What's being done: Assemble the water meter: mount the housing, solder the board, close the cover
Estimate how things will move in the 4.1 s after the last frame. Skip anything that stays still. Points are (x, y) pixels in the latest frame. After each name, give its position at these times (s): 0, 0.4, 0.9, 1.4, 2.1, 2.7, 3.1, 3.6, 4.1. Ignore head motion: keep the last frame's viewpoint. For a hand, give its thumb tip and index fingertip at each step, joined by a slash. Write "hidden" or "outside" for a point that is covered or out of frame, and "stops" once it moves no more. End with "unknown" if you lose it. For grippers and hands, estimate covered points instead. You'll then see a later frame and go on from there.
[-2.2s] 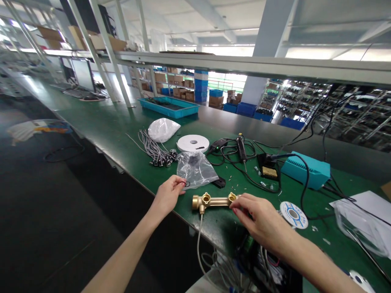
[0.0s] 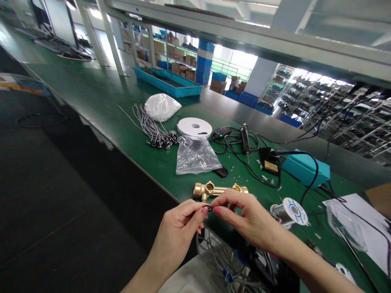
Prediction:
small black O-ring: (209, 208) (239, 187) (235, 188) stops
left hand: (208, 211)/(213, 211) (214, 212)/(218, 204) (212, 217)/(217, 213) (209, 217)/(214, 214) (208, 219)/(214, 217) (166, 163)/(170, 162) (159, 136)/(153, 133) (159, 132)/(154, 131) (165, 128)/(162, 130)
right hand: (216, 208)/(212, 211) (242, 189)/(240, 192) (240, 191)/(236, 192) (239, 194)/(235, 193) (242, 194)/(235, 192) (245, 202)/(235, 196) (243, 210)/(234, 210) (247, 212)/(236, 213) (253, 218)/(242, 218)

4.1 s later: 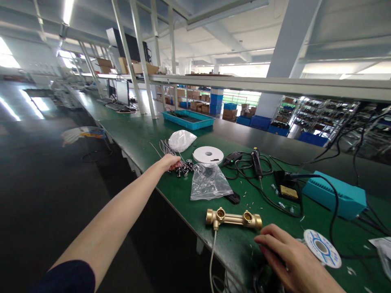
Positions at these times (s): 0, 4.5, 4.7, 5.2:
pair of grey sensor cables: (180, 160) outside hidden hidden
left hand: (183, 157)/(181, 159) outside outside unknown

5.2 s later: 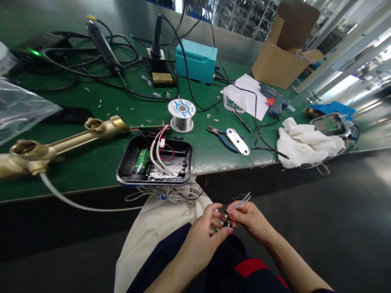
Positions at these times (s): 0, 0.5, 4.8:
pair of grey sensor cables: (239, 204) (219, 207) (284, 128)
silver metal plate with holes: (238, 142) (238, 142) (276, 129)
left hand: (228, 228)/(222, 209) (209, 221)/(210, 213) (288, 130)/(287, 133)
right hand: (229, 213)/(226, 216) (224, 242)/(229, 245) (283, 153)/(247, 155)

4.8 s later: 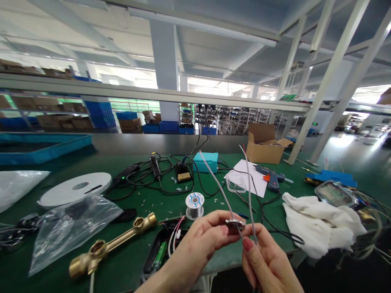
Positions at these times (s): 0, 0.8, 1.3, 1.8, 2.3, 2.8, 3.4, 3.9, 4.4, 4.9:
pair of grey sensor cables: (243, 220) (210, 216) (198, 219) (191, 219) (185, 180) (135, 125) (117, 165) (118, 169) (68, 180) outside
silver metal plate with holes: (235, 223) (167, 166) (161, 171) (156, 188) (168, 202) (166, 143) (91, 270) (129, 223) (128, 237) (128, 241)
left hand: (235, 225)/(243, 224) (138, 176)/(135, 169) (122, 182)/(116, 176) (122, 186)/(105, 199) (117, 186)/(101, 217) unknown

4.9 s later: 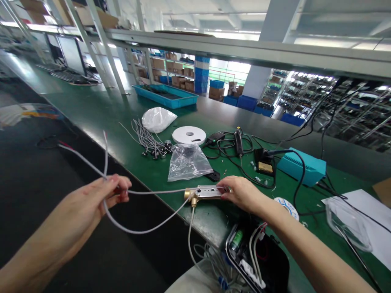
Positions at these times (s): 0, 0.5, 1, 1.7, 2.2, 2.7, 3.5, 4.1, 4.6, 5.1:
pair of grey sensor cables: (150, 193) (200, 212) stops
silver metal plate with holes: (210, 192) (211, 193) (210, 196) (220, 205) (223, 202) (219, 199) (225, 184) stops
black electric screwdriver: (238, 142) (238, 142) (238, 142) (238, 142) (237, 134) (246, 115) (292, 126) (299, 123) (295, 129) (293, 131)
left hand: (121, 176)/(130, 189) (154, 195)/(160, 190) (199, 197)/(202, 187) (206, 203)/(211, 192) unknown
right hand: (223, 197)/(217, 191) (224, 200)/(218, 185) (224, 199)/(223, 190) (238, 185)/(232, 180) (232, 140)/(236, 138) (241, 123)/(238, 127) (325, 90)/(271, 100) (328, 96)/(281, 109) (286, 117)/(280, 119) (283, 120)/(279, 121)

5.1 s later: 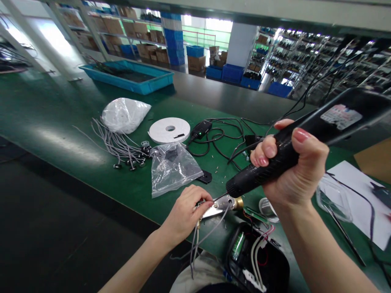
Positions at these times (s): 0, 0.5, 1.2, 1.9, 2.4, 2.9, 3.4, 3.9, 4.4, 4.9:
black electric screwdriver: (302, 142) (305, 138) (289, 145) (268, 137) (262, 142) (305, 148) (311, 146) (340, 136) (333, 136) (295, 161)
small silver screw: (214, 201) (227, 198) (231, 197) (229, 197) stops
small silver screw: hidden hidden hidden hidden hidden hidden hidden hidden (213, 159) (205, 199)
left hand: (210, 202)/(211, 205) (225, 199)/(224, 202) (231, 198)/(228, 201) (221, 212)/(225, 202) (221, 211)/(225, 202) (203, 223)/(202, 206) (204, 218)/(202, 208) (209, 178)/(209, 178) (221, 170)/(217, 171) (201, 202)/(202, 205)
right hand: (293, 132)/(285, 130) (291, 136)/(285, 131) (267, 151)/(262, 141) (236, 160)/(241, 149) (229, 165)/(228, 142) (256, 164)/(259, 142) (264, 163)/(267, 141) (283, 148)/(293, 129) (287, 148)/(298, 130) (277, 158)/(284, 134)

